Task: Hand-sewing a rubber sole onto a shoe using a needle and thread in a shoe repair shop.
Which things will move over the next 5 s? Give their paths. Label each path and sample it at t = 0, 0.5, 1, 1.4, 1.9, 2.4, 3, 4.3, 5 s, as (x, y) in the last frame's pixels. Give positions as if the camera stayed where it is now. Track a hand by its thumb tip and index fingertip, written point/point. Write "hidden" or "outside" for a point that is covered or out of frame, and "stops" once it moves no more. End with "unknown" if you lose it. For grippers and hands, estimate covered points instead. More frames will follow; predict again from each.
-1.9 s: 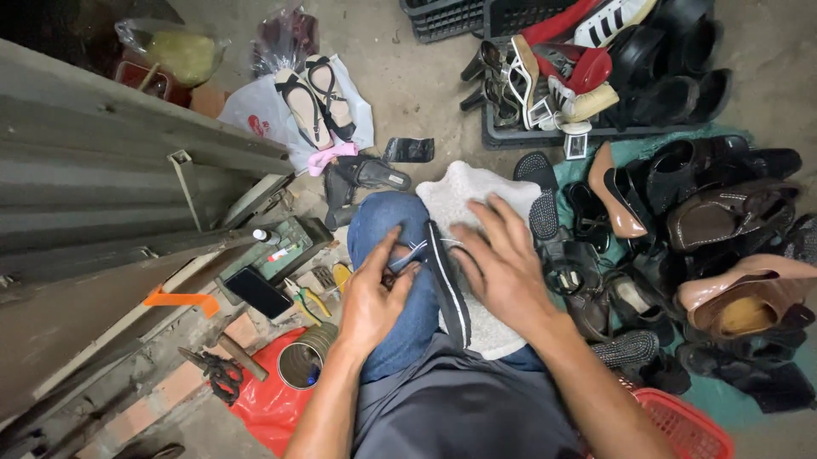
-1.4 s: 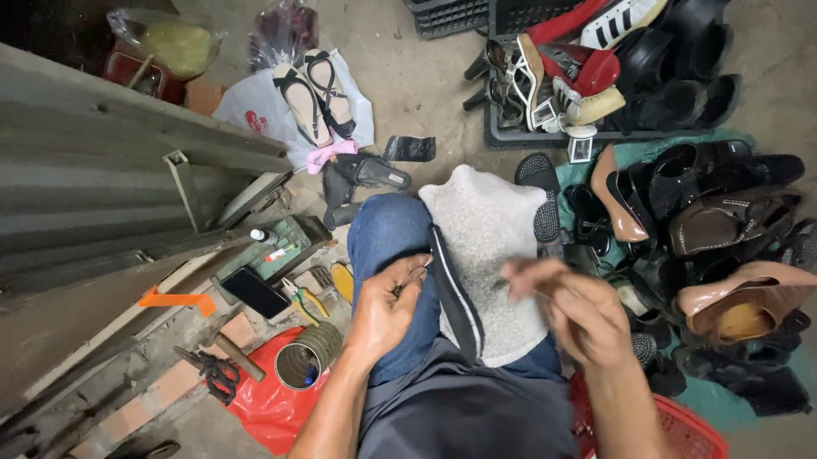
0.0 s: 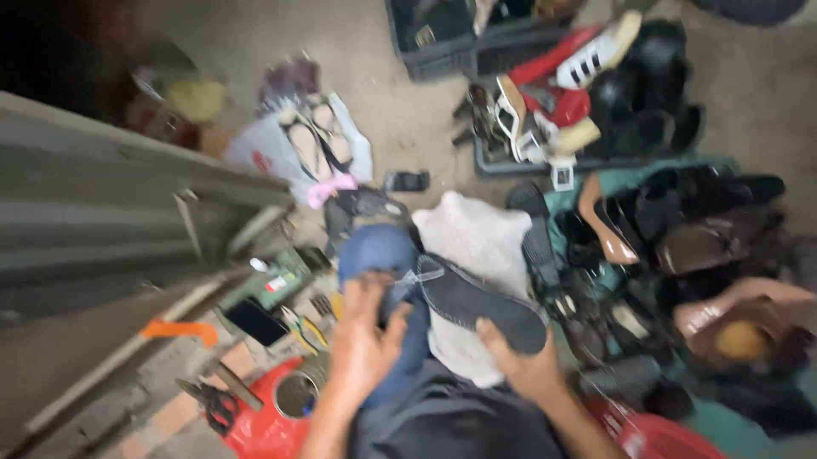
black rubber-soled sandal: (483, 306) (499, 295) (496, 296) (489, 300) (461, 312) (451, 311) (436, 309) (439, 311) (437, 316)
sewing awl needle: (398, 288) (440, 283) (444, 283) (439, 283) (422, 278) (419, 278) (414, 272) (418, 275) (358, 311)
white thread: (421, 273) (401, 279) (402, 280) (400, 279) (430, 274) (435, 271) (440, 267) (437, 274) (396, 287)
left hand: (403, 312)/(390, 277) (422, 316)/(437, 286) (427, 312)/(443, 286) (417, 313)/(437, 286) (393, 304)/(421, 284) (393, 300)/(418, 282) (410, 281)/(417, 278) (418, 275)/(411, 292) (373, 318)/(344, 323)
right hand: (486, 328)/(485, 328) (514, 313)/(506, 325) (511, 317)/(502, 329) (497, 325)/(491, 332) (458, 341)/(467, 297) (444, 343)/(458, 300) (448, 267)/(444, 255) (445, 286)/(438, 273) (464, 298)/(466, 299)

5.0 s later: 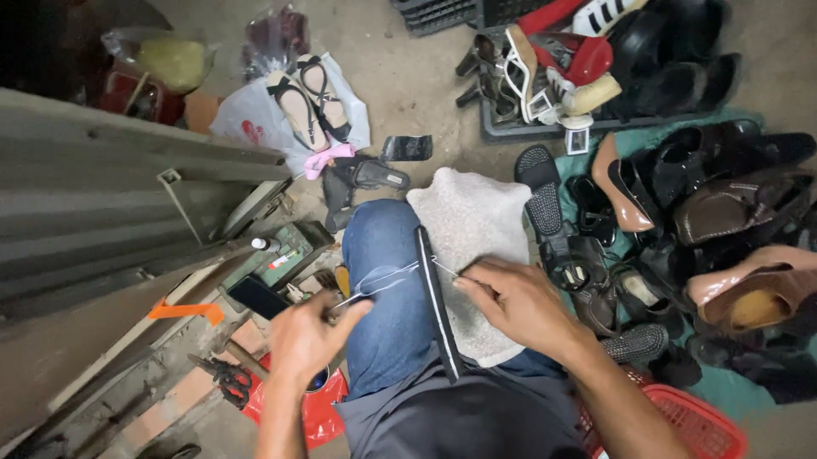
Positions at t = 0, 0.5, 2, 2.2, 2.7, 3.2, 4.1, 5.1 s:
black rubber-soled sandal: (437, 303) (443, 304) (456, 286) (454, 285) (431, 290) (434, 290) (453, 290) (501, 271)
sewing awl needle: (354, 298) (389, 292) (405, 267) (348, 359) (362, 323) (374, 289) (411, 290) (415, 282)
white thread: (393, 274) (487, 270) (418, 264) (398, 291) (368, 286) (396, 262) (361, 290) (447, 263)
left hand: (370, 306)/(340, 310) (401, 302)/(397, 284) (406, 280)/(404, 267) (372, 367)/(370, 362) (211, 410)/(210, 415) (402, 280)/(381, 241) (419, 289)/(423, 267) (412, 307)/(413, 278)
right hand: (465, 286)/(467, 287) (583, 296)/(591, 320) (471, 356)/(483, 278) (461, 361)/(477, 266) (608, 235)/(623, 228) (439, 257)/(438, 243) (477, 356)/(509, 326) (532, 295)/(520, 311)

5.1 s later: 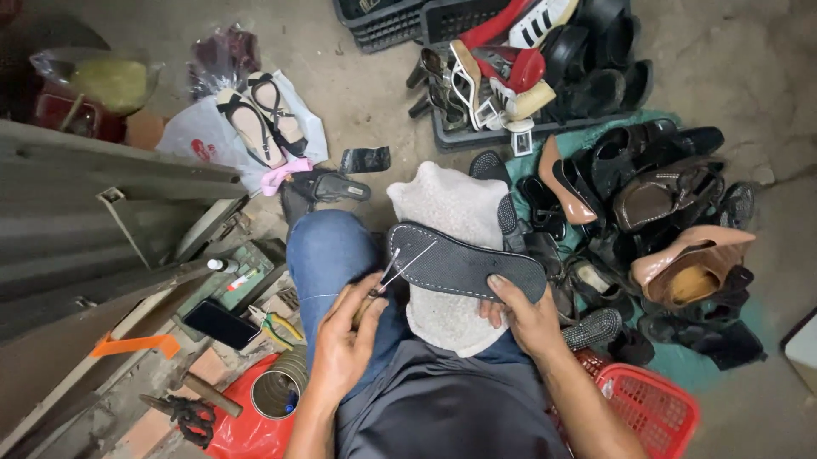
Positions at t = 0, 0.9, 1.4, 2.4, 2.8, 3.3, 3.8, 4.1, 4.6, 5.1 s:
black rubber-soled sandal: (466, 264) (466, 265) (459, 273) (408, 300) (402, 294) (405, 284) (393, 294) (403, 289) (397, 288) (406, 285)
sewing awl needle: (383, 282) (421, 258) (415, 259) (380, 268) (376, 264) (376, 257) (313, 300) (338, 296) (358, 294) (370, 282)
white thread: (414, 260) (339, 292) (324, 295) (405, 259) (399, 252) (405, 255) (359, 270) (363, 274) (376, 266) (379, 269)
left hand: (383, 307)/(381, 277) (407, 292)/(415, 266) (392, 297)/(408, 269) (361, 290)/(377, 268) (367, 269)/(380, 262) (369, 264)/(381, 256) (345, 303)/(303, 327) (355, 298)/(336, 322) (375, 290)/(376, 295) (371, 292)/(366, 305)
right hand: (497, 283)/(487, 300) (495, 283)/(484, 301) (479, 302)/(472, 305) (486, 289)/(497, 278) (419, 286)/(411, 286) (416, 266)/(399, 243) (435, 276)/(428, 224) (446, 293)/(434, 289) (389, 360)/(409, 256) (418, 352)/(427, 300)

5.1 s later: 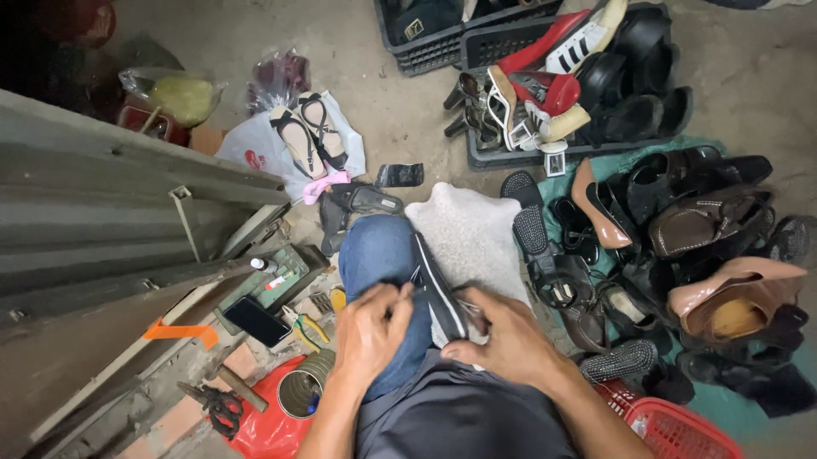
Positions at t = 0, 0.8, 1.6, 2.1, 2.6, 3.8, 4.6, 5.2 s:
black rubber-soled sandal: (439, 293) (455, 286) (433, 301) (432, 297) (444, 293) (491, 282) (464, 297) (441, 299)
sewing awl needle: (406, 286) hidden hidden (394, 286) (409, 291) (450, 271) (425, 278) (413, 276)
white thread: (415, 274) (405, 277) (392, 280) (408, 273) (366, 289) (397, 279) (435, 273) (427, 270)
left hand: (406, 296)/(400, 307) (364, 326)/(367, 328) (302, 306)/(280, 284) (400, 289)/(412, 281) (413, 295)/(420, 274) (436, 307)/(446, 280) (398, 304)/(418, 287) (397, 294)/(408, 275)
right hand: (446, 359)/(459, 309) (482, 333)/(480, 309) (476, 290)/(478, 258) (500, 263)/(482, 268) (460, 369)/(479, 327) (521, 299)/(514, 311) (473, 338)/(477, 288) (431, 381)/(451, 287)

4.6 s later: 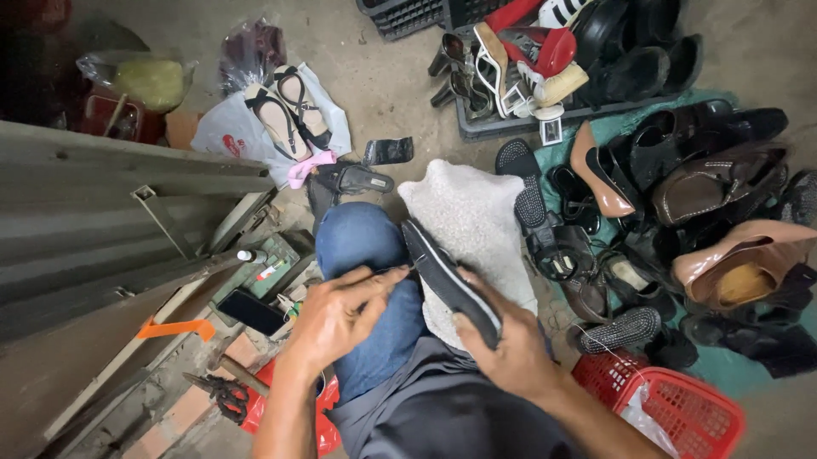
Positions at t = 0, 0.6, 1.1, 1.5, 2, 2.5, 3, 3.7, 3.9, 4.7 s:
black rubber-soled sandal: (451, 282) (427, 286) (417, 289) (420, 291) (420, 292) (414, 292) (425, 292) (419, 289) (431, 281) (439, 277)
sewing awl needle: (408, 265) (397, 263) (395, 259) (397, 262) (385, 274) (387, 268) (324, 304) (367, 298) (383, 309) (395, 334)
white thread: (419, 259) (412, 255) (417, 253) (422, 251) (425, 256) (418, 260) (370, 274) (384, 291) (402, 289) (383, 270)
left hand: (381, 296)/(402, 276) (381, 283)/(392, 262) (386, 266)/(399, 267) (396, 268)/(403, 267) (401, 286)/(383, 276) (387, 272)/(389, 276) (343, 308)/(316, 302) (388, 284)/(393, 281) (405, 308)/(409, 312) (421, 329)/(418, 326)
right hand: (463, 324)/(465, 271) (421, 372)/(437, 272) (434, 274)/(432, 268) (433, 259)/(419, 252) (445, 269)/(423, 226) (447, 272)/(406, 235) (463, 291)/(448, 277) (418, 333)/(422, 272) (440, 318)/(441, 266) (455, 310)/(445, 282)

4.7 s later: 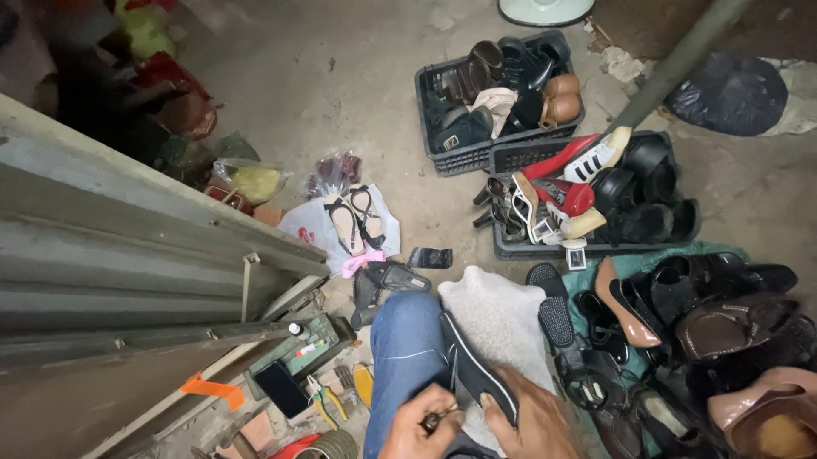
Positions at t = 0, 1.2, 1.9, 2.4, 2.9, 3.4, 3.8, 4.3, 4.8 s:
black rubber-soled sandal: (479, 370) (484, 363) (457, 371) (471, 371) (481, 371) (514, 354) (519, 354) (519, 354) (498, 360)
sewing awl needle: (431, 421) (360, 429) (401, 400) (431, 379) (451, 380) (467, 340) (489, 338) (489, 340) (467, 341)
white thread: (428, 354) (417, 375) (410, 360) (400, 370) (399, 369) (417, 358) (431, 345) (432, 348) (457, 342)
left hand: (456, 420)/(455, 416) (384, 439)/(383, 435) (344, 383)/(339, 364) (442, 381)/(450, 352) (458, 378)/(464, 354) (464, 367)/(465, 345) (475, 369)/(483, 343) (473, 374)/(483, 345) (443, 367)/(463, 348)
right hand: (492, 404)/(483, 376) (498, 399)/(501, 392) (487, 362)/(487, 333) (511, 409)/(490, 371) (497, 448)/(532, 427) (542, 381)/(534, 387) (550, 378)/(542, 388) (549, 378)/(541, 389) (505, 399)/(512, 359)

